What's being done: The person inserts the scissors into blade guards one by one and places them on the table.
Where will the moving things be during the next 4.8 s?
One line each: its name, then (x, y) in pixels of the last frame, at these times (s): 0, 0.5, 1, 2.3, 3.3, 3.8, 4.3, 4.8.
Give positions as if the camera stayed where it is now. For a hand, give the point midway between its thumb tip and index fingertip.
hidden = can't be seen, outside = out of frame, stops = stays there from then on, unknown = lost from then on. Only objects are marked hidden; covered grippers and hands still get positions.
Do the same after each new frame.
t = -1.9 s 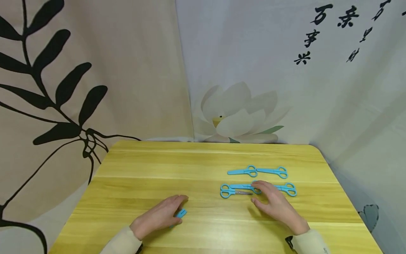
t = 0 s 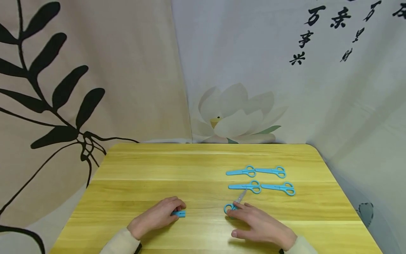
blue plastic blade guard: (178, 214) (178, 214) (178, 214) (178, 214) (181, 206) (186, 203) (189, 201) (193, 201)
blue-handled scissors: (235, 205) (247, 208) (251, 209) (251, 209) (242, 206) (237, 201) (231, 201) (228, 201)
left hand: (179, 212) (180, 213) (180, 213) (180, 213) (182, 206) (187, 202) (190, 202) (194, 202)
right hand: (225, 221) (242, 221) (252, 211) (244, 210) (236, 207) (230, 202) (225, 202) (222, 202)

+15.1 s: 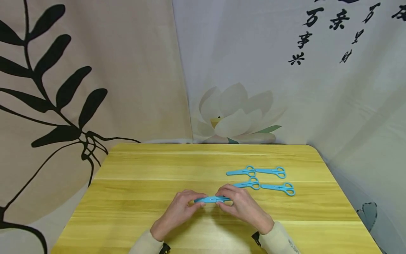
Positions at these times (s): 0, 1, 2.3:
blue plastic blade guard: (206, 200) (221, 199) (240, 201)
blue-handled scissors: (219, 199) (235, 198) (253, 199)
left hand: (203, 201) (196, 197) (186, 193)
right hand: (213, 201) (228, 199) (244, 200)

